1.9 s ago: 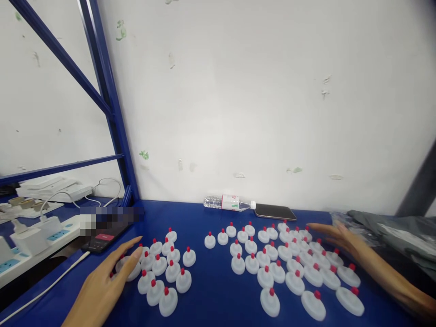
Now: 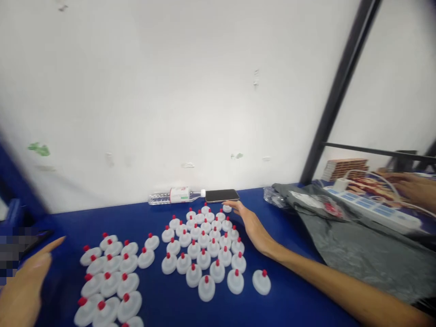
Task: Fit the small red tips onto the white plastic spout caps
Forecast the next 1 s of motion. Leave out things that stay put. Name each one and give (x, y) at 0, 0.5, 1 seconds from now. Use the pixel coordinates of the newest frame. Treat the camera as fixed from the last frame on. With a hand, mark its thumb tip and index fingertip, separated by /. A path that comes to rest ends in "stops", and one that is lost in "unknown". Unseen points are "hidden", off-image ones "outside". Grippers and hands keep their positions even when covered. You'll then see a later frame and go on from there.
right hand: (242, 204)/(225, 204) (253, 203)/(238, 210) (239, 197)/(245, 213)

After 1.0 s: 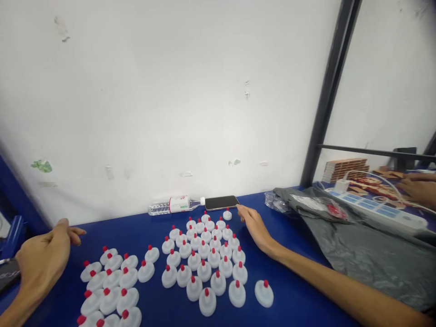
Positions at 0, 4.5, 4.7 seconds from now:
left hand: (70, 224)/(78, 240) (70, 227)/(84, 233) (80, 291)/(88, 256)
right hand: (238, 203)/(244, 219) (254, 209)/(255, 221) (253, 268)/(248, 227)

